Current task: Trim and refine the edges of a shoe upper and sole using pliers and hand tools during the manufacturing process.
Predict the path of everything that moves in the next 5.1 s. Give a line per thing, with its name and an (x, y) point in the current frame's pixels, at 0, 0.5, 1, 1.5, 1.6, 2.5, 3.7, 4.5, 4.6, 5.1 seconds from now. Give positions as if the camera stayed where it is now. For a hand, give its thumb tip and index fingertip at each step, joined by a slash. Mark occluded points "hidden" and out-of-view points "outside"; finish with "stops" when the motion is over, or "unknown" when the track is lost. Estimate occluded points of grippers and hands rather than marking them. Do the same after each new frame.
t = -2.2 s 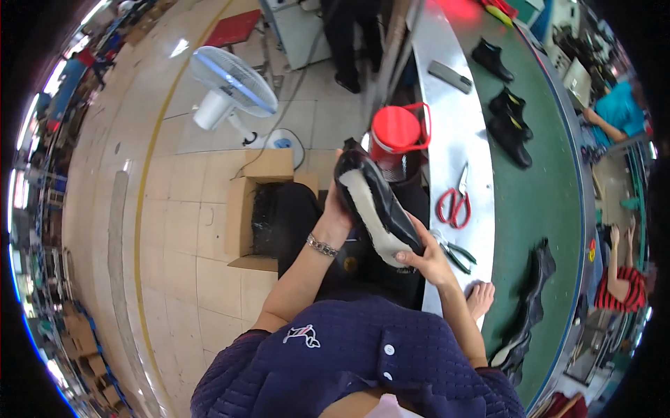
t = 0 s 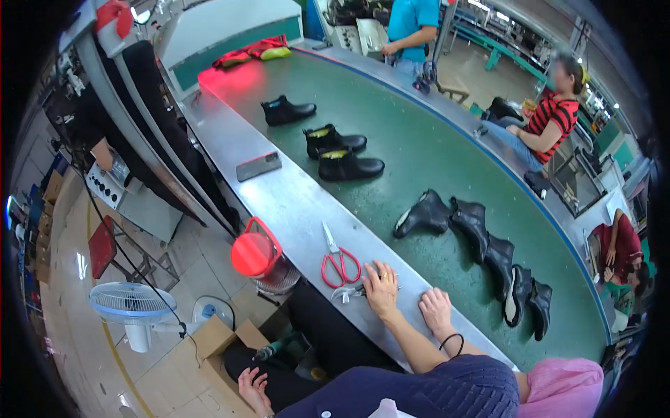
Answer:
black ankle boot: (350, 166) (350, 166) (350, 166) (351, 171) (349, 171) (294, 343) (282, 374) (289, 371) stops
green-handled lasting pliers: (358, 292) (354, 280) (354, 280) (354, 280) (354, 280) (354, 280) (289, 360) (261, 366) (262, 365) (228, 364)
left hand: (243, 373)/(246, 370) (247, 373)/(250, 368) (243, 373)/(247, 369) (244, 372)/(249, 368) (244, 374)/(249, 370) (317, 370)/(266, 323) (257, 366)/(254, 356) (241, 354)/(236, 344) (241, 355)/(234, 346) (245, 366)/(240, 358)
right hand: (364, 279)/(368, 266) (341, 247)/(338, 239) (353, 408)/(329, 407) (308, 163)/(319, 151) (308, 163)/(319, 151) (265, 315)/(268, 314) (302, 356)/(289, 333) (275, 363)/(256, 338) (277, 362)/(258, 338) (257, 356)/(225, 342)

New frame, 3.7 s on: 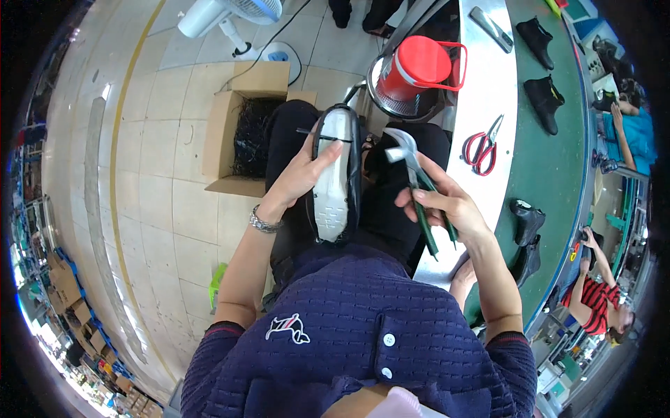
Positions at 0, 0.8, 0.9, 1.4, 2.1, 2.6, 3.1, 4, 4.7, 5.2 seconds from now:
black ankle boot: (335, 176) (351, 182) (351, 182) (357, 179) (352, 178) (340, 178) (323, 175) (348, 169) (347, 166) (350, 156)
green-handled lasting pliers: (417, 186) (372, 155) (374, 155) (367, 115) (350, 116) (445, 186) (463, 211) (463, 211) hidden hidden
red-handled scissors: (484, 147) (484, 147) (484, 147) (484, 147) (484, 147) (484, 147) (479, 145) (375, 208) (472, 180) (479, 176)
left hand: (343, 146)/(332, 132) (340, 118)/(343, 104) (339, 119)/(341, 104) (325, 132)/(334, 120) (324, 128)/(327, 118) (324, 126)/(341, 107) (301, 124)/(295, 96) (328, 137)/(326, 133) (331, 140)/(325, 133) (228, 119)/(204, 110)
right hand: (417, 194)/(413, 156) (373, 165)/(379, 124) (375, 166)/(380, 125) (388, 144)/(372, 93) (367, 137)/(352, 86) (434, 200)/(450, 171) (477, 165)/(487, 161) (381, 208)/(368, 235) (465, 186)/(476, 175) (479, 168)/(488, 162)

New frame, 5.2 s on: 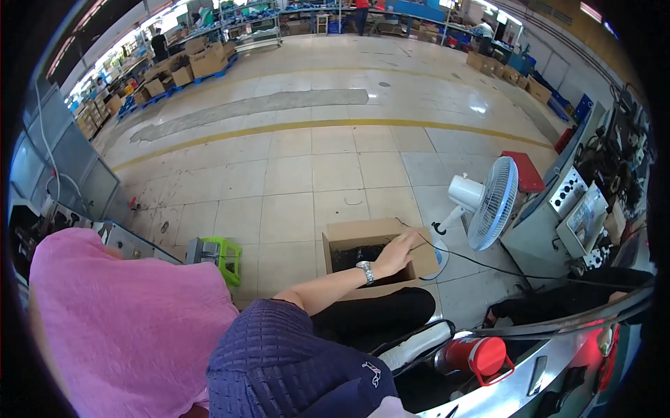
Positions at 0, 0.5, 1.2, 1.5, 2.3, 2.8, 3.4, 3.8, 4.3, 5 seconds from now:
black ankle boot: (416, 347) (432, 372) (445, 371) (437, 363) (438, 358) (440, 361) (447, 361) (444, 359) (445, 362) (413, 331)
green-handled lasting pliers: hidden outside (451, 394) (446, 394) (473, 379) (469, 373) (465, 362) (467, 356) (455, 358) (425, 364)
left hand: (417, 256)/(420, 236) (438, 384)/(445, 375) (440, 374)/(471, 354) (425, 371)/(466, 357) (431, 368)/(459, 362) (430, 369)/(455, 362) (435, 352)/(458, 347) (426, 350)/(454, 339) (424, 355)/(449, 344) (414, 322)/(410, 319)
right hand: outside outside (443, 394)/(455, 381) (435, 390)/(449, 383) (462, 385)/(483, 377) (452, 383)/(476, 370) (449, 374)/(476, 361) (443, 371)/(473, 356) (440, 371)/(464, 357) (411, 376)/(429, 359)

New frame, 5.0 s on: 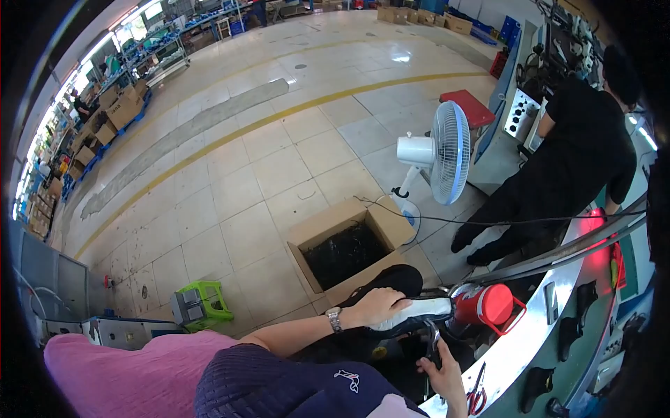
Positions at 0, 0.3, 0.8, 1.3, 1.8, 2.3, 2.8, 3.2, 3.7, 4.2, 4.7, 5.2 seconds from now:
black ankle boot: (410, 313) (412, 333) (412, 335) (408, 337) (405, 335) (407, 334) (408, 332) (415, 334) (411, 334) (414, 332) (410, 333) (408, 335)
green-handled lasting pliers: (433, 348) (425, 346) (413, 346) (424, 345) (435, 316) (430, 319) (423, 337) (409, 351) (403, 336) (380, 341) (373, 352) (411, 334)
left hand: (408, 309)/(403, 305) (402, 322)/(397, 325) (397, 333)/(404, 323) (418, 327)/(419, 311) (419, 326)/(422, 313) (413, 336)/(418, 318) (404, 319)/(415, 315) (403, 323)/(414, 315) (397, 349)/(409, 314) (376, 339)/(408, 315) (377, 365)/(399, 321) (379, 364)/(399, 323)
right hand: (425, 362)/(437, 338) (420, 363)/(428, 338) (415, 362)/(416, 335) (428, 363)/(430, 332) (433, 331)/(437, 301) (427, 335)/(435, 303) (425, 356)/(427, 328) (426, 367)/(403, 340) (422, 359)/(411, 320) (402, 365)/(388, 329) (397, 370)/(391, 334) (421, 347)/(419, 316)

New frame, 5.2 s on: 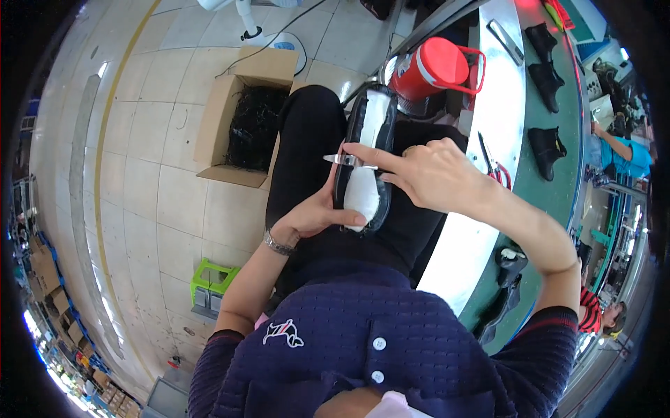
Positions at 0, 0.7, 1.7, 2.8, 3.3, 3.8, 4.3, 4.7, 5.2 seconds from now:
black ankle boot: (365, 159) (372, 163) (355, 152) (376, 162) (370, 193) (373, 191) (375, 180) (431, 190) (531, 217)
green-handled lasting pliers: (362, 164) (372, 103) (450, 132) (447, 219) (410, 251) (405, 231) (444, 220) (460, 237) (460, 237)
left hand: (361, 221)/(344, 153) (366, 217)/(348, 140) (386, 153)/(353, 100) (378, 223)/(364, 129) (393, 173)/(380, 159) (399, 165)/(387, 167) (392, 153)/(387, 153) (438, 99)/(471, 144) (412, 124)/(417, 122)
right hand: (390, 169)/(351, 135) (400, 121)/(365, 83) (447, 160)/(448, 112) (437, 219)/(434, 205) (399, 239)/(394, 257) (386, 236)/(410, 257) (435, 224)/(438, 234) (441, 265)/(477, 207) (533, 229)/(538, 227)

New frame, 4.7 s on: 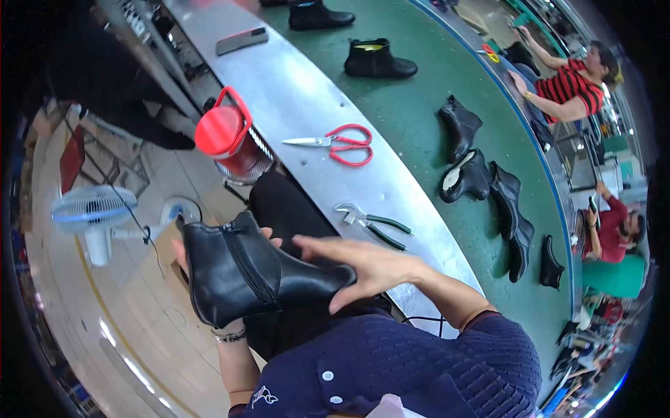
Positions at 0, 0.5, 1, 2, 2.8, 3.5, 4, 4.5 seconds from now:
black ankle boot: (256, 274) (423, 116) (434, 121) stops
black ankle boot: (378, 61) (378, 61) (378, 67) (262, 251) (218, 295) (232, 279) (232, 280) (239, 275)
green-handled lasting pliers: (372, 223) (372, 223) (372, 223) (372, 223) (372, 220) (215, 262) (221, 256) (177, 249)
left hand: (180, 240)/(237, 214) (217, 238)/(232, 218) (232, 286)/(245, 260) (296, 301)/(229, 228) (209, 312)/(210, 299) (202, 266)/(185, 256) (190, 263)/(185, 254) (203, 272)/(193, 253)
right hand: (334, 300)/(307, 231) (428, 130)/(436, 118) (354, 60)/(370, 52) (230, 195)/(236, 208) (372, 221)/(373, 201) (228, 270)/(220, 233) (235, 263)/(219, 233) (211, 248)/(177, 224)

